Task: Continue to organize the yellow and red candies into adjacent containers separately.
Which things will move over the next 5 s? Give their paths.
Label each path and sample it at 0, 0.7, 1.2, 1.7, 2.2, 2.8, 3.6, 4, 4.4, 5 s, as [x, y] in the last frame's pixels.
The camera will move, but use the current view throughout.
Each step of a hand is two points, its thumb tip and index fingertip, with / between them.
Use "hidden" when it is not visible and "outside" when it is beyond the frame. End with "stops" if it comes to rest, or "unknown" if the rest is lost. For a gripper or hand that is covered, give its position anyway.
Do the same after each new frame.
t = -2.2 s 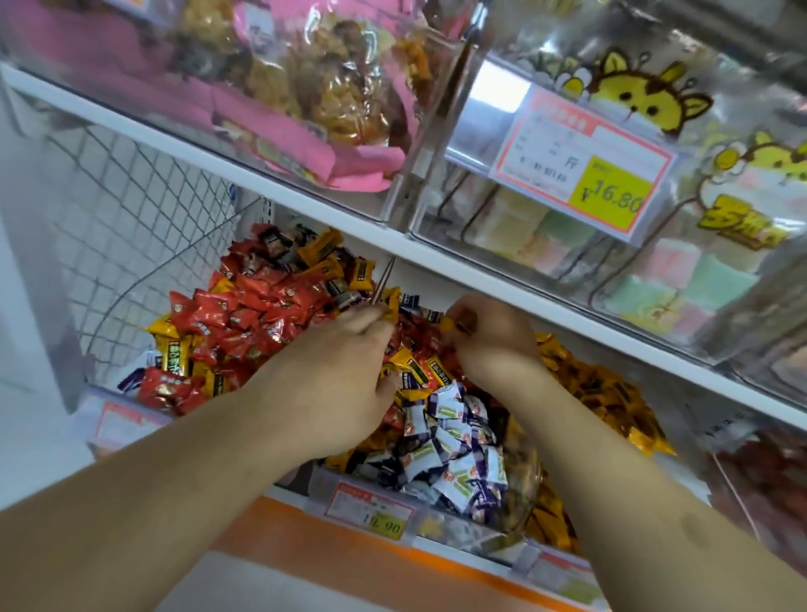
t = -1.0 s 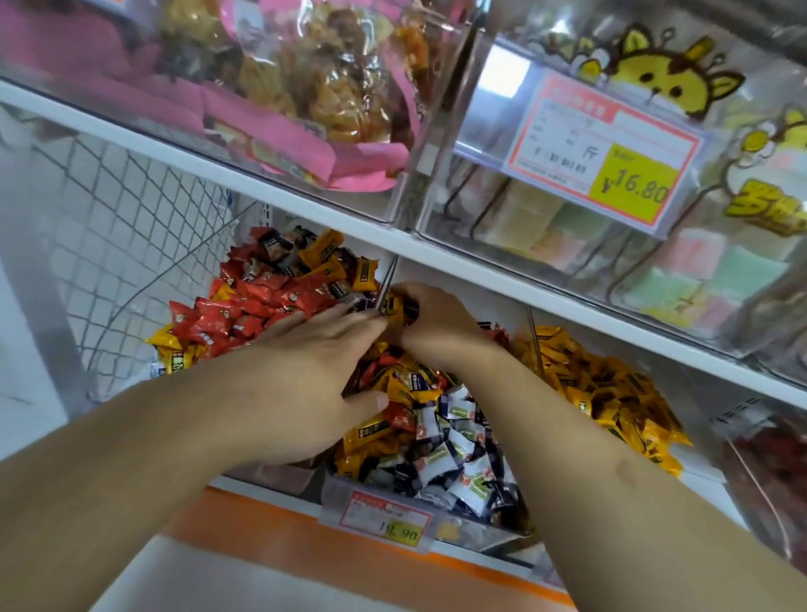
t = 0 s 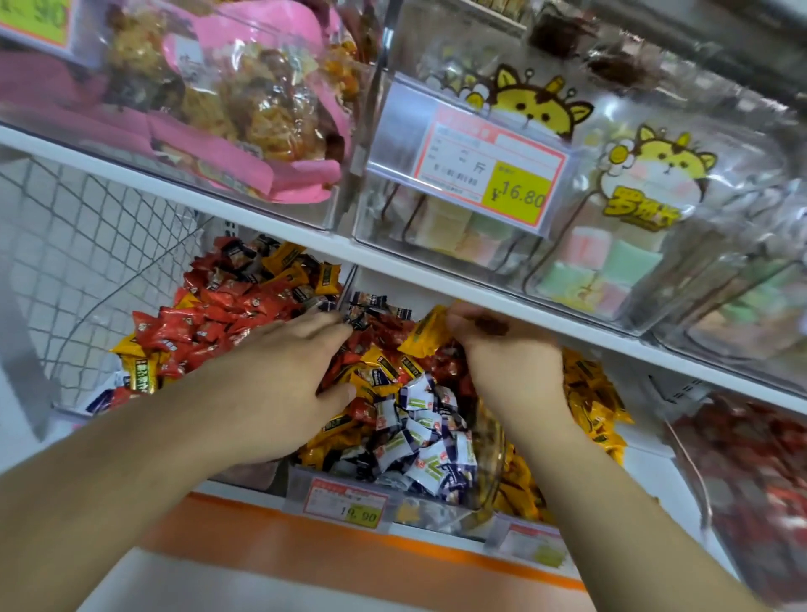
yellow wrapped candy: [411, 368] [411, 368] [426, 378] [415, 377] [477, 373] hidden hidden hidden hidden hidden
yellow wrapped candy: [378, 366] hidden hidden hidden hidden hidden hidden [487, 390] hidden hidden
left hand: [363, 375]/[356, 301] [413, 370]/[424, 349] [428, 382]/[444, 348] [415, 377]/[425, 362] [481, 392]/[475, 384] [364, 383]/[354, 306] [349, 378]/[343, 301] [368, 385]/[354, 312] [368, 383]/[351, 312] [357, 367]/[345, 300]
right hand: [452, 316]/[456, 318] [510, 400]/[500, 377] [506, 402]/[494, 381] [508, 400]/[498, 380] [482, 409]/[493, 358] [544, 402]/[560, 364] [434, 400]/[414, 402] [525, 367]/[515, 371] [547, 379]/[544, 358] [365, 348]/[368, 333]

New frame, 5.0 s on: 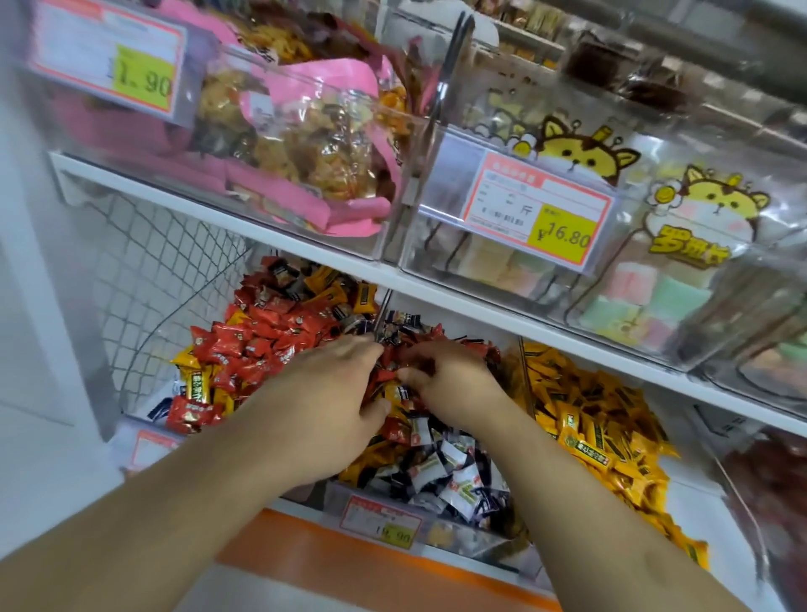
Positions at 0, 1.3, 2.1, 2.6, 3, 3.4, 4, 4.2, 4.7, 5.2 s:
yellow wrapped candy: [393, 394] [393, 394] [540, 380] hidden hidden hidden hidden hidden hidden hidden
yellow wrapped candy: hidden hidden hidden [384, 406] [384, 406] [386, 409] [483, 405] [637, 454] hidden hidden
left hand: [394, 388]/[384, 321] [372, 383]/[384, 329] [387, 396]/[385, 332] [376, 394]/[380, 330] [376, 392]/[380, 326] [376, 394]/[381, 327] [390, 406]/[387, 338] [392, 411]/[389, 340] [364, 393]/[380, 338] [379, 392]/[385, 338]
right hand: [400, 367]/[402, 352] [428, 409]/[416, 366] [528, 382]/[552, 411] [440, 413]/[433, 369] [407, 397]/[411, 406] [394, 412]/[381, 392] [490, 410]/[488, 390] [602, 440]/[608, 420] [420, 417]/[410, 392] [395, 435]/[386, 426]

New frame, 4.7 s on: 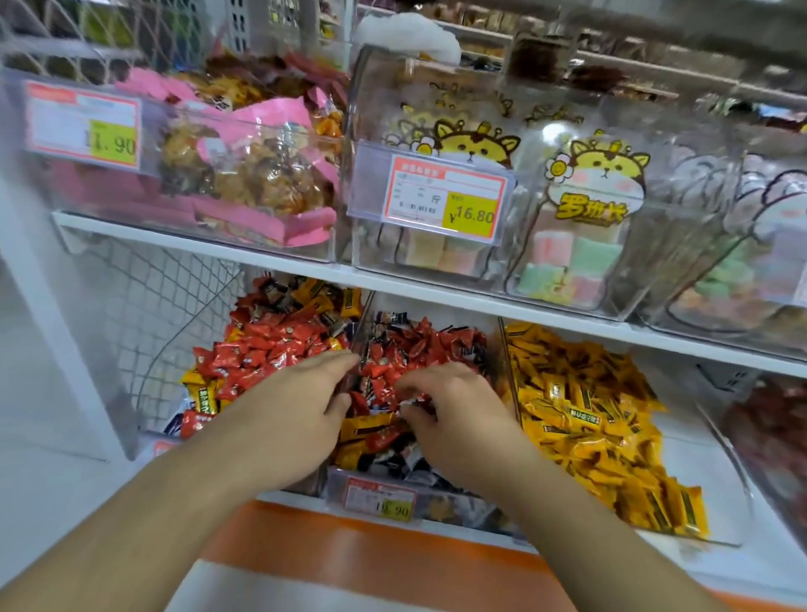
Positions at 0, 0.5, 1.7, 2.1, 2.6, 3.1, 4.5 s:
yellow wrapped candy: [366, 425] [366, 425] [366, 425] [366, 425] [354, 446] [467, 400] hidden
yellow wrapped candy: [349, 454] [349, 454] [349, 454] [349, 454] [349, 454] [349, 454] [407, 400]
left hand: [348, 383]/[359, 334] [360, 380]/[363, 333] [363, 386]/[363, 341] [360, 387]/[361, 340] [357, 380]/[363, 342] [368, 387]/[373, 347] [353, 388]/[365, 338]
right hand: [404, 400]/[393, 379] [386, 421]/[377, 414] [389, 443]/[377, 425] [385, 438]/[375, 430] [383, 436]/[373, 439] [500, 384]/[497, 396] [442, 385]/[440, 397]

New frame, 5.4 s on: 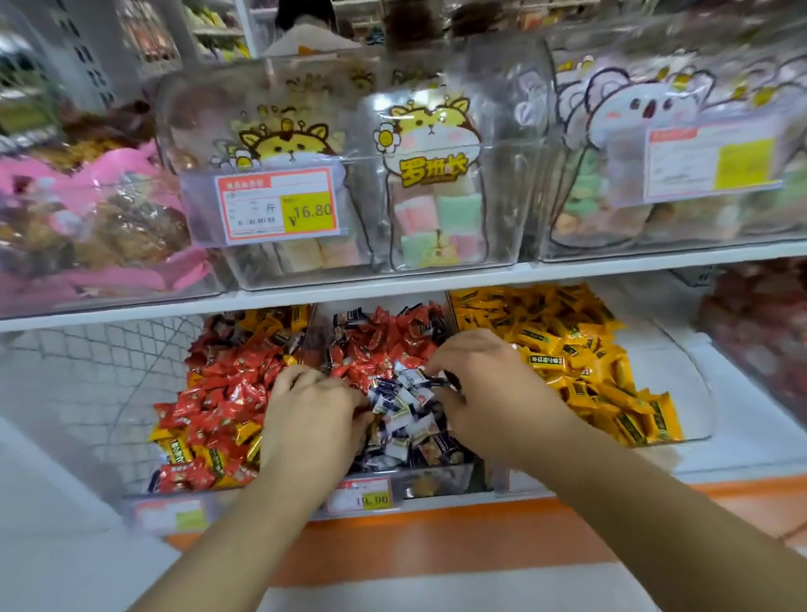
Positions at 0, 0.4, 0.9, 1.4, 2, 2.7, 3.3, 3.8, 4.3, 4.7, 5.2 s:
yellow wrapped candy: hidden [363, 422] [404, 378] hidden hidden hidden hidden hidden hidden hidden hidden
left hand: [374, 415]/[362, 411] [344, 411]/[349, 420] [379, 365]/[385, 370] [390, 396]/[400, 389] [434, 447]/[441, 424] [443, 451]/[462, 420] [394, 422]/[399, 389] [446, 455]/[455, 425] [394, 419]/[403, 402] [427, 461]/[439, 457] [422, 437]/[433, 423]
right hand: [441, 388]/[430, 371] [463, 375]/[449, 359] [398, 405]/[405, 367] [551, 350]/[566, 336] [456, 386]/[446, 359] [461, 379]/[448, 362] stops

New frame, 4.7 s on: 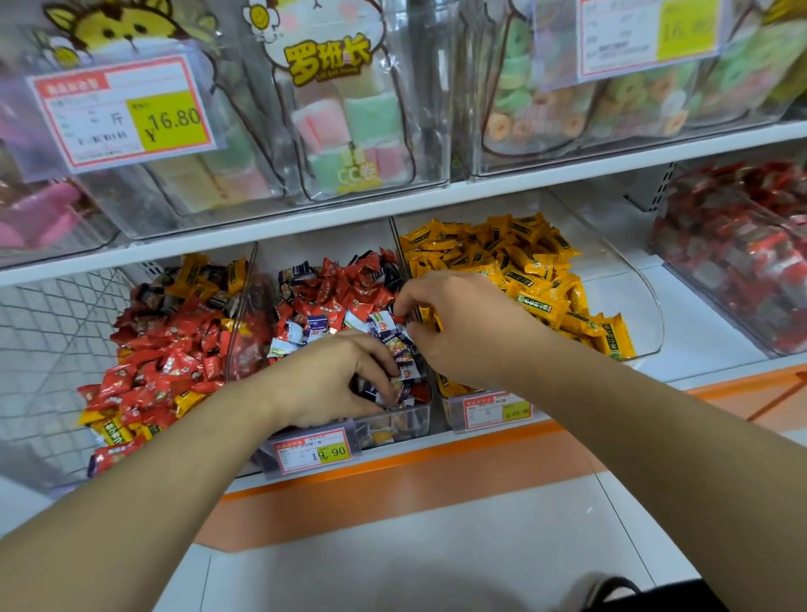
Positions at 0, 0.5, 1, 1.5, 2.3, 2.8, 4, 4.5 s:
yellow wrapped candy: hidden hidden hidden [365, 406] [369, 402] [384, 404] [381, 361] [366, 387]
left hand: [384, 410]/[397, 404] [377, 387]/[387, 371] [384, 409]/[401, 391] [347, 397]/[362, 377] [373, 414]/[385, 398] [382, 411]/[389, 391] [380, 372]/[371, 364] [341, 344]/[355, 334]
right hand: [412, 320]/[395, 311] [412, 320]/[397, 311] [412, 323]/[396, 311] [414, 325]/[393, 310] [415, 323]/[394, 310] [413, 324]/[392, 309] [411, 321]/[392, 309] [388, 339]/[360, 297]

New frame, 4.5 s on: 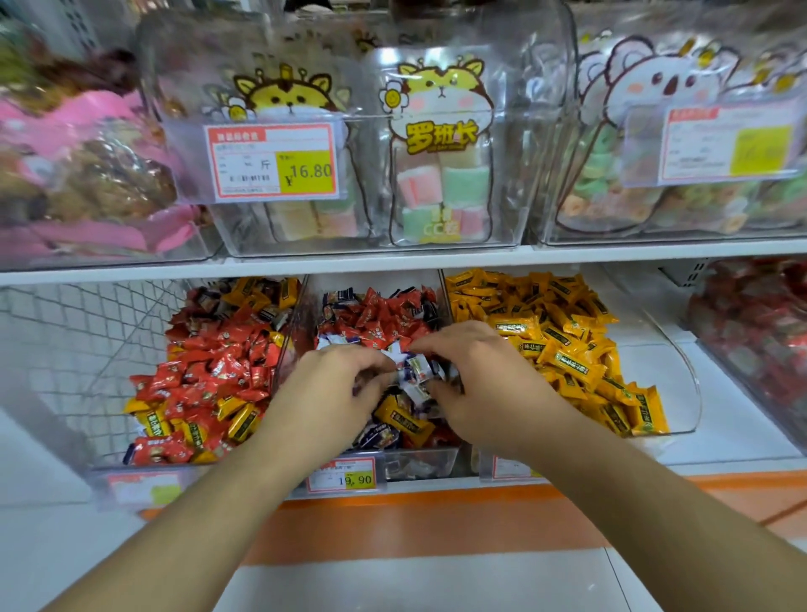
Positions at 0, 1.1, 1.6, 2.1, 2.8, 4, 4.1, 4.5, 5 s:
yellow wrapped candy: hidden hidden hidden hidden hidden [242, 336] [229, 326] [377, 367] hidden
left hand: [385, 374]/[399, 367] [391, 358]/[396, 333] [427, 413]/[429, 371] [406, 425]/[419, 383] [254, 364]/[272, 326] [221, 320]/[226, 313] [203, 311]/[206, 307] [348, 362]/[350, 345] [242, 301]/[231, 276]
right hand: [432, 377]/[410, 333] [536, 326]/[541, 299] [464, 360]/[453, 320] [467, 359]/[450, 322] [398, 401]/[377, 357] [370, 385]/[354, 349] [359, 385]/[345, 345] [371, 379]/[361, 366] [453, 360]/[459, 322]

